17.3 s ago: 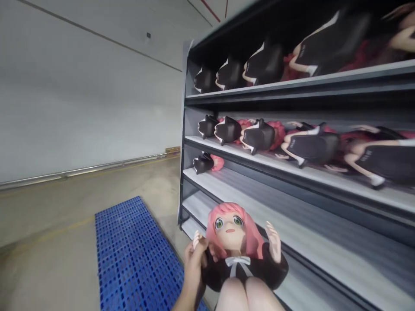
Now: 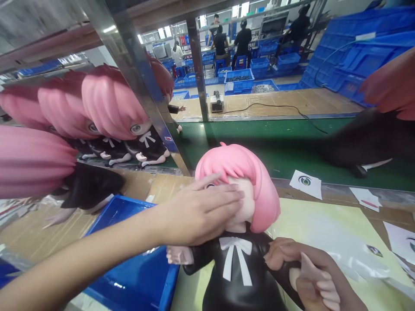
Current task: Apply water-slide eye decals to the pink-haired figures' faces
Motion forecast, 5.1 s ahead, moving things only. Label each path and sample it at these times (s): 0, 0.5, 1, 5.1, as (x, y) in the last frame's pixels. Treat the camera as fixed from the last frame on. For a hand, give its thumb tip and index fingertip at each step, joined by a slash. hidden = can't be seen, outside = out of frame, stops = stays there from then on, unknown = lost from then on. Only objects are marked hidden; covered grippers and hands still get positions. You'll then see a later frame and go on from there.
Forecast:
pink-haired figure in black dress: (236, 235) (239, 254) (243, 277) (237, 250)
left hand: (229, 222)/(240, 206) (244, 240)/(256, 225) (255, 293)/(271, 282) (115, 225)/(119, 216)

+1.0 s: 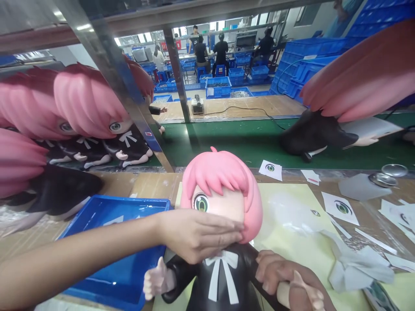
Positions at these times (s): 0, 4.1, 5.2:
pink-haired figure in black dress: (220, 251) (216, 230) (216, 230)
green eye decal sheet: (133, 240) (133, 240) (157, 216)
green eye decal sheet: hidden (103, 226) (88, 264)
left hand: (224, 250)/(236, 240) (94, 224)/(98, 216) (89, 219)/(97, 212)
right hand: (298, 279)/(274, 289) (88, 236)/(125, 223) (92, 241)/(136, 233)

